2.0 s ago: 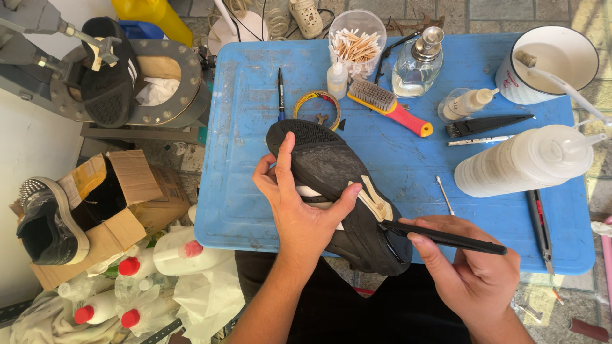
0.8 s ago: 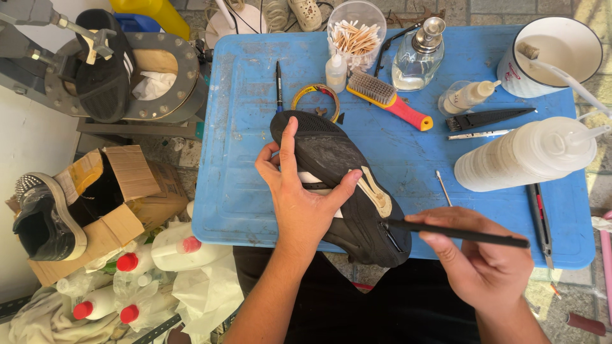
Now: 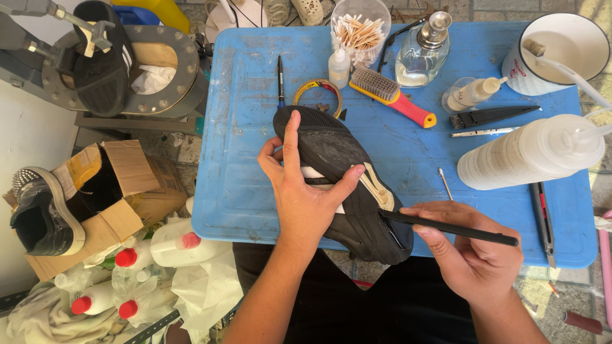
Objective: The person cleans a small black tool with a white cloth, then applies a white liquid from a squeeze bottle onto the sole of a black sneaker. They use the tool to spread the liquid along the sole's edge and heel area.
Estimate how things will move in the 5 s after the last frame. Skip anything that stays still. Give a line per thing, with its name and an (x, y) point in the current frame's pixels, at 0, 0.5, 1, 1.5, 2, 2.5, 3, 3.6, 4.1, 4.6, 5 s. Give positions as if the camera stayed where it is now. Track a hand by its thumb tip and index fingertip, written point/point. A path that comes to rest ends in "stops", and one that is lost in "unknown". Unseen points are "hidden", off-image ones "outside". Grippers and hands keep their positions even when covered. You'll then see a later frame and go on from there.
long black brush tool: (448, 227) (452, 237) (467, 228) (458, 218) (462, 229) (466, 225) (466, 227) (472, 230) (477, 227) stops
left hand: (361, 174)/(292, 116) (364, 172)/(295, 113) (368, 173)/(297, 115) (367, 173)/(297, 115) (371, 170)/(316, 122) (373, 169)/(321, 122) (372, 168)/(321, 122) (371, 164)/(337, 130) (374, 167)/(356, 151) (373, 170)/(355, 162) (379, 168)/(363, 164)
right hand: (419, 229)/(425, 215) (424, 239)/(428, 224) (443, 233)/(449, 223) (429, 220)/(441, 218) (431, 232)/(437, 218) (438, 229)/(442, 214) (442, 227)/(439, 217) (449, 230)/(444, 220) (453, 226)/(449, 215) (454, 233)/(453, 218) (453, 232)/(455, 217)

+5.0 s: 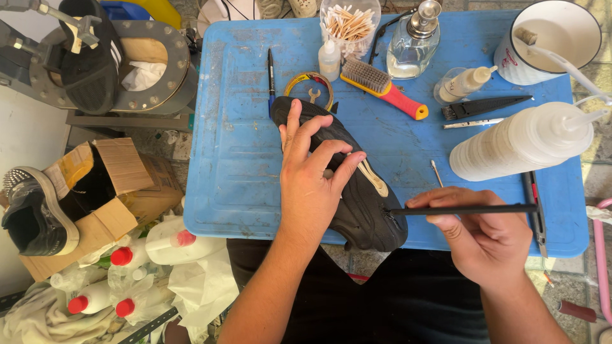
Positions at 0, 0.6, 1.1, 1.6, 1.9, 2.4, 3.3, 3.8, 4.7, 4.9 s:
black sneaker with white stripes and cream sole insert: (340, 175) (343, 175) (344, 177) (347, 189) (344, 188) (345, 184) stops
long black brush tool: (461, 209) (467, 227) (474, 239) (464, 230) (467, 250) (476, 254) (475, 269) (486, 245) (478, 283) (476, 283)
right hand: (436, 219)/(438, 205) (442, 230)/(438, 220) (449, 243)/(447, 231) (440, 234)/(445, 222) (442, 252)/(441, 239) (452, 254)/(450, 242) (445, 252)/(455, 249) (462, 247)/(472, 246) (446, 273)/(459, 259) (444, 276)/(458, 262)

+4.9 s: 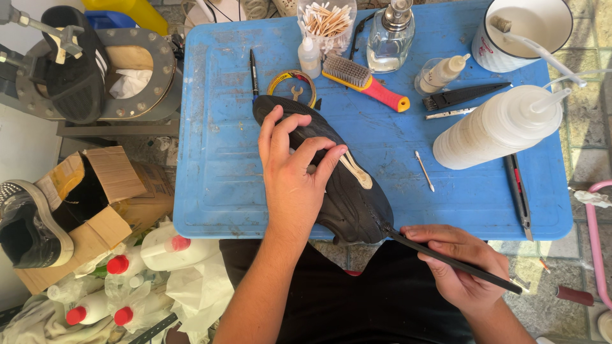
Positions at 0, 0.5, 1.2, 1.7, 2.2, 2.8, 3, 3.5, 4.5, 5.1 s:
black sneaker with white stripes and cream sole insert: (326, 170) (326, 171) (326, 169) (329, 172) (327, 192) (324, 234) (326, 234) (324, 232) stops
long black brush tool: (452, 260) (451, 268) (454, 267) (466, 257) (500, 264) (537, 298) (531, 294) (520, 300) (510, 332) outside
left hand: (345, 152)/(330, 148) (345, 152)/(330, 148) (353, 167)/(319, 159) (367, 248)/(364, 212) (357, 269)/(359, 212) (365, 307)/(368, 238) (365, 309)/(367, 241) (363, 305)/(363, 238) (360, 304)/(359, 237) (361, 302)/(360, 234)
right hand: (422, 255)/(434, 241) (424, 260)/(436, 250) (425, 259)/(440, 247) (440, 253)/(450, 246) (466, 260)/(485, 266) (490, 290)/(509, 294) (483, 289)/(504, 292) (474, 296)/(491, 295) (456, 313)/(483, 320) (462, 338)/(491, 331)

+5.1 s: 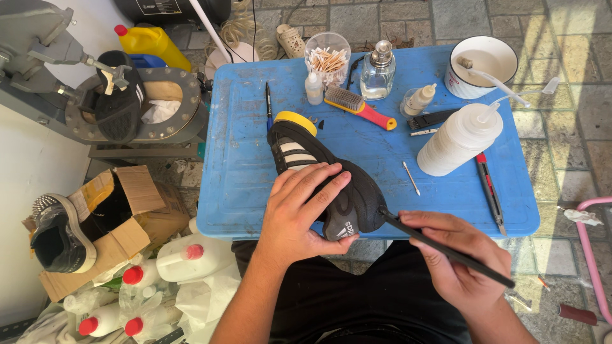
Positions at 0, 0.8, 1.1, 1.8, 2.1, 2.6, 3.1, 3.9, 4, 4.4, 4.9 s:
black sneaker with white stripes and cream sole insert: (325, 179) (320, 177) (319, 178) (308, 191) (308, 187) (300, 187) (297, 192) (293, 183) (294, 185) (293, 193) (347, 334)
long black brush tool: (447, 249) (442, 252) (461, 228) (431, 218) (444, 213) (458, 212) (445, 179) (475, 201) (475, 203) (475, 216) (507, 267)
large white squeeze bottle: (460, 140) (460, 140) (460, 140) (460, 140) (460, 140) (460, 140) (463, 132) (479, 162) (484, 164) (484, 171) (504, 216)
left hand: (352, 234)/(348, 175) (344, 231)/(337, 172) (343, 235)/(316, 191) (334, 245)/(293, 237) (330, 244)/(296, 235) (321, 238)/(291, 216) (320, 244)/(299, 224) (318, 236)/(298, 221) (320, 237)/(300, 224) (321, 242)/(304, 230) outside
right hand: (415, 241)/(431, 232) (412, 242)/(428, 233) (431, 228)/(440, 215) (410, 225)/(413, 214) (426, 221)/(434, 207) (484, 187)/(457, 183) (489, 143)/(434, 132) (521, 172)/(472, 154) (522, 182)/(470, 159) (507, 200)/(466, 170) (572, 239)/(509, 213)

